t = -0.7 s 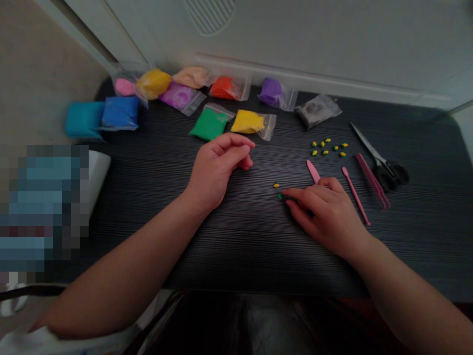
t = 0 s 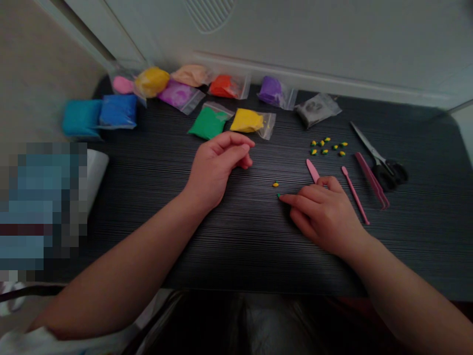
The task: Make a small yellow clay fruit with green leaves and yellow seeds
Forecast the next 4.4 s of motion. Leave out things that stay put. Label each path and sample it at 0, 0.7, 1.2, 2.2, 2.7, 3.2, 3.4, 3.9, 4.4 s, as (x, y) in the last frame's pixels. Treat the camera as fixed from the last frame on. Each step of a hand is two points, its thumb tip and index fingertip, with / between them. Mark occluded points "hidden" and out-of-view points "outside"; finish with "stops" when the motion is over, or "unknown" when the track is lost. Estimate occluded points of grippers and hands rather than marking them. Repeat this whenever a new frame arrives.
small green clay piece: (279, 196) (276, 193) (296, 193) (293, 196) (291, 193) (293, 192) (295, 191) (294, 191) (291, 190)
left hand: (248, 147)/(254, 147) (249, 147)/(255, 146) (271, 172)/(273, 168) (287, 199)/(291, 197) (286, 198)/(290, 196) (287, 198)/(294, 193) (287, 199)/(298, 192) (290, 195)/(292, 191) (287, 192)/(289, 191)
right hand: (292, 208)/(281, 200) (286, 202)/(278, 192) (299, 197)/(293, 190) (296, 202)/(293, 195) (297, 202)/(293, 196) (298, 200)/(296, 195) (299, 198)/(298, 193) (298, 200)/(297, 197) (297, 202)/(299, 187)

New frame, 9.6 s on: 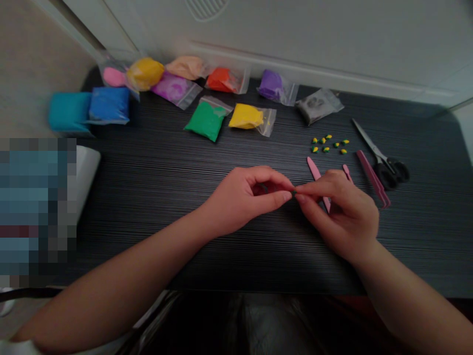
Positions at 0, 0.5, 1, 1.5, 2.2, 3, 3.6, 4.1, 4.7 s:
black-handled scissors: (381, 156) (381, 156) (381, 156) (381, 156) (381, 156) (326, 177) (293, 191) (296, 189) (298, 189)
small green clay piece: (294, 193) (296, 194) (290, 193) (291, 192) (289, 187) (260, 150) (254, 137) (249, 136) (258, 143)
left hand: (291, 196)/(296, 193) (291, 198)/(296, 194) (285, 194)/(293, 194) (284, 193)/(291, 193) (282, 191)/(287, 190) (263, 154)/(260, 152) (253, 146)/(253, 146) (252, 147)/(249, 143) (258, 152)/(258, 151)
right hand: (300, 200)/(295, 193) (300, 201)/(296, 194) (296, 201)/(293, 195) (296, 199)/(294, 194) (323, 182)/(320, 169) unknown

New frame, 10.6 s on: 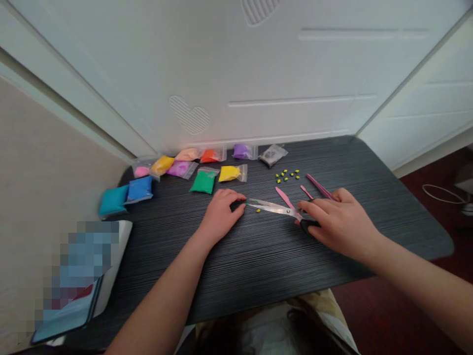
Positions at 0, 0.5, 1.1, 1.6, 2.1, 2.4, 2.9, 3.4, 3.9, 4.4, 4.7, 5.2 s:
black-handled scissors: (289, 211) (303, 214) (299, 230) (299, 229) (307, 237) (322, 219) (353, 181) (340, 177) stops
left hand: (244, 205)/(247, 201) (241, 200)/(244, 197) (258, 228)/(266, 225) (257, 223)/(262, 221) (229, 197)/(227, 198) (229, 201)/(227, 202) (232, 200)/(228, 203) (230, 200)/(234, 196) (231, 200)/(232, 198) (233, 202)/(234, 200) (234, 203)/(236, 201) (244, 210)/(246, 208)
right hand: (311, 221)/(300, 208) (331, 227)/(320, 211) (328, 243)/(314, 228) (325, 243)/(314, 228) (336, 251)/(323, 232) (342, 236)/(335, 216) (366, 193)/(359, 183) (348, 185)/(345, 181) (264, 205)/(262, 205) (263, 213)/(262, 212) stops

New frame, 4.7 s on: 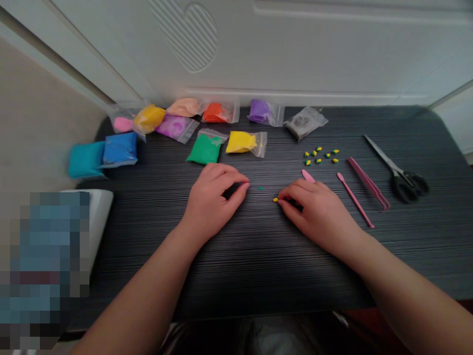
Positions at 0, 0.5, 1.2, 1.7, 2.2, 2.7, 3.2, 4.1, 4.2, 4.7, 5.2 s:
small yellow clay piece: (276, 200) (275, 200) (274, 200) (270, 204) (246, 179) (244, 177) (244, 176) (242, 174) (242, 175) (245, 160) hidden
small green clay piece: (260, 188) (260, 188) (260, 188) (260, 188) (260, 188) (260, 186) (262, 188) (261, 189) (261, 190) (277, 162) hidden
tiny green clay leaf: hidden hidden hidden (267, 204) (245, 175) (242, 173) (242, 172) (239, 170) (240, 171) (241, 154) hidden
left hand: (246, 187)/(248, 183) (258, 198)/(261, 195) (262, 201)/(266, 200) (267, 206)/(271, 207) (245, 183)/(246, 182) (242, 180)/(244, 178) (241, 180)/(243, 178) (239, 179)/(243, 176) (239, 180)/(243, 177) (240, 163)/(246, 159) unknown
right hand: (283, 202)/(280, 203) (282, 203)/(280, 202) (280, 205)/(278, 203) (279, 209)/(273, 206) (279, 196)/(273, 194) (265, 187)/(259, 187) (267, 190)/(262, 191) (264, 191)/(259, 191) (264, 191)/(260, 192) (281, 165)/(276, 165) unknown

